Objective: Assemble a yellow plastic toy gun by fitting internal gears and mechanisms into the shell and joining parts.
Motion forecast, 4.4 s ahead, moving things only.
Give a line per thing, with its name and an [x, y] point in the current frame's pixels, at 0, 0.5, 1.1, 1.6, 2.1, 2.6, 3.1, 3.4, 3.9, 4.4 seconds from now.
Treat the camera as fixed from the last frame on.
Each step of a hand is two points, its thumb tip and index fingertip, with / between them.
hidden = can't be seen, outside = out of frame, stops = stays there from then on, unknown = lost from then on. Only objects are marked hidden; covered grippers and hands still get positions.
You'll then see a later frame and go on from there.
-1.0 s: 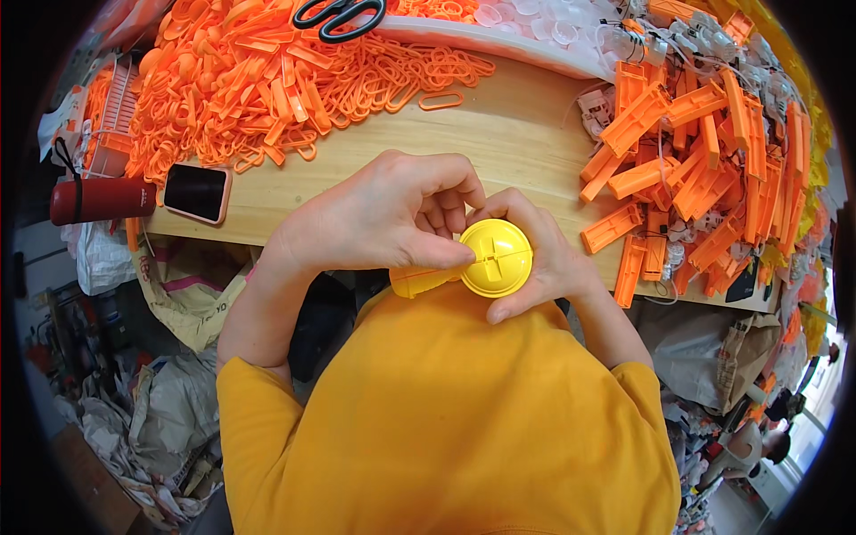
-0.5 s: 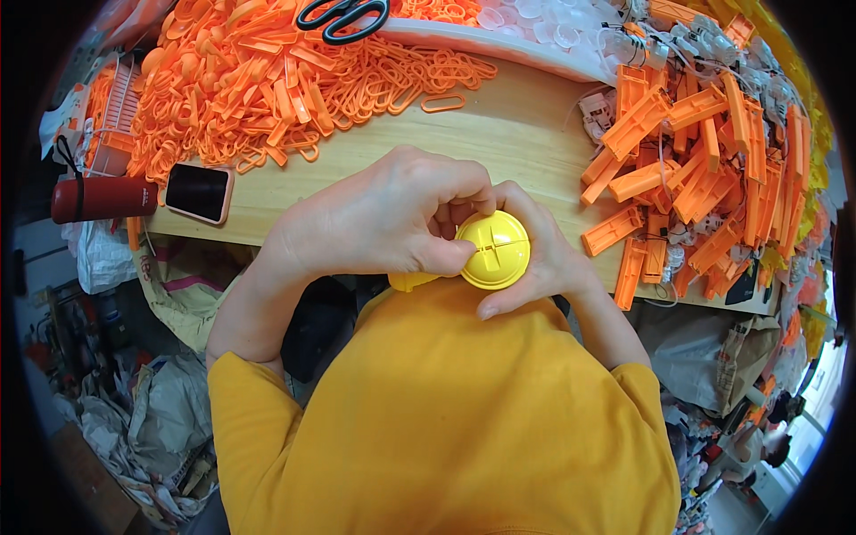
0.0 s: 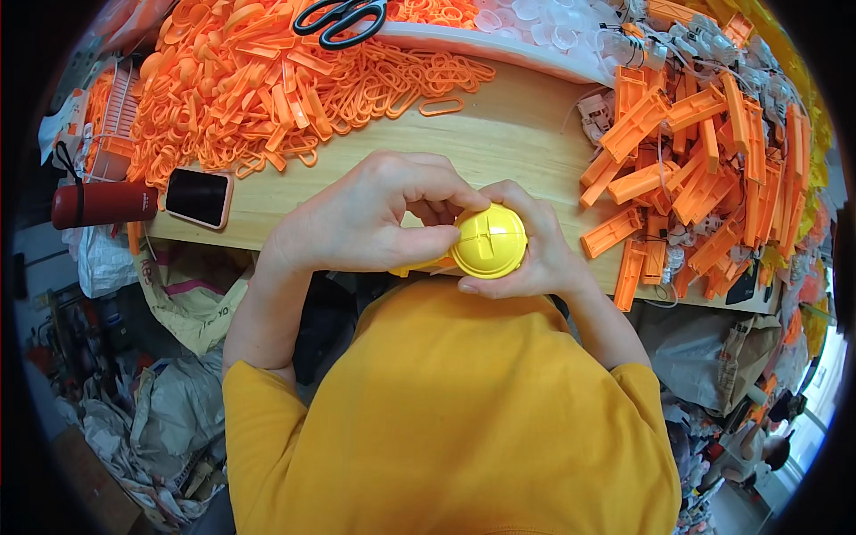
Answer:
yellow plastic toy gun: [484, 243] [492, 218] [489, 207] [506, 175] [490, 185] [452, 159] [465, 201] [465, 199] [487, 195] [523, 190]
left hand: [453, 239]/[478, 210] [558, 251]/[521, 167] [386, 90]/[432, 144] [467, 179]/[449, 100] [482, 237]/[536, 217] [467, 205]/[423, 106] [484, 200]/[454, 128] [471, 182]/[456, 119] [246, 20]/[244, 3] [330, 91]/[332, 73]
right hand: [462, 290]/[469, 207] [461, 228]/[485, 178] [448, 241]/[504, 168] [536, 109]/[491, 122] [510, 119]/[449, 135] [462, 206]/[501, 104] [460, 223]/[463, 145] [454, 214]/[464, 147] [470, 197]/[477, 145] [515, 176]/[522, 142]

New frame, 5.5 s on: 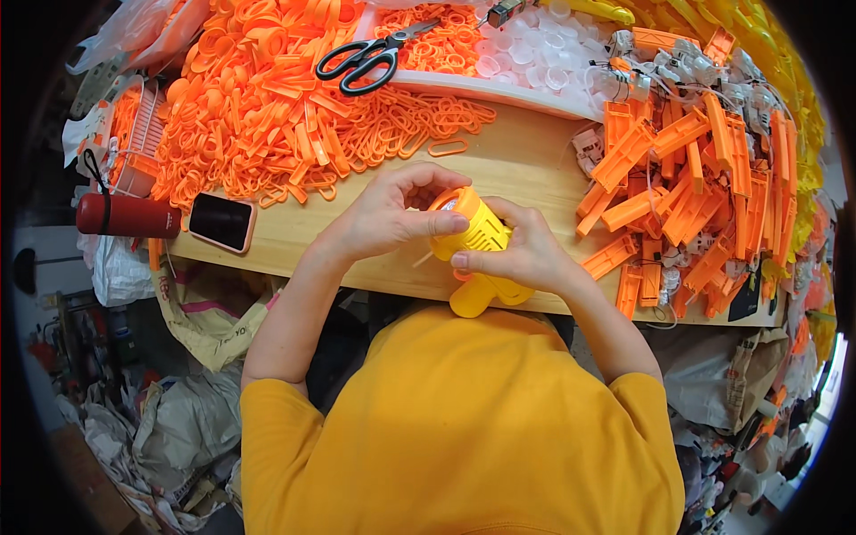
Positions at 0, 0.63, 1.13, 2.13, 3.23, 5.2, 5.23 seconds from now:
yellow plastic toy gun: [481, 251] [473, 278] [468, 291] [480, 259] [457, 245] [459, 203] [460, 204]
left hand: [460, 222]/[468, 182] [457, 244]/[492, 225] [452, 274]/[496, 246] [464, 185]/[470, 186] [435, 162]/[459, 178] [278, 34]/[260, 24] [282, 37]/[263, 27]
right hand: [458, 263]/[459, 222] [452, 300]/[444, 239] [452, 320]/[434, 259] [452, 242]/[448, 222] [465, 275]/[450, 194] [448, 234]/[470, 175] [447, 236]/[469, 176]

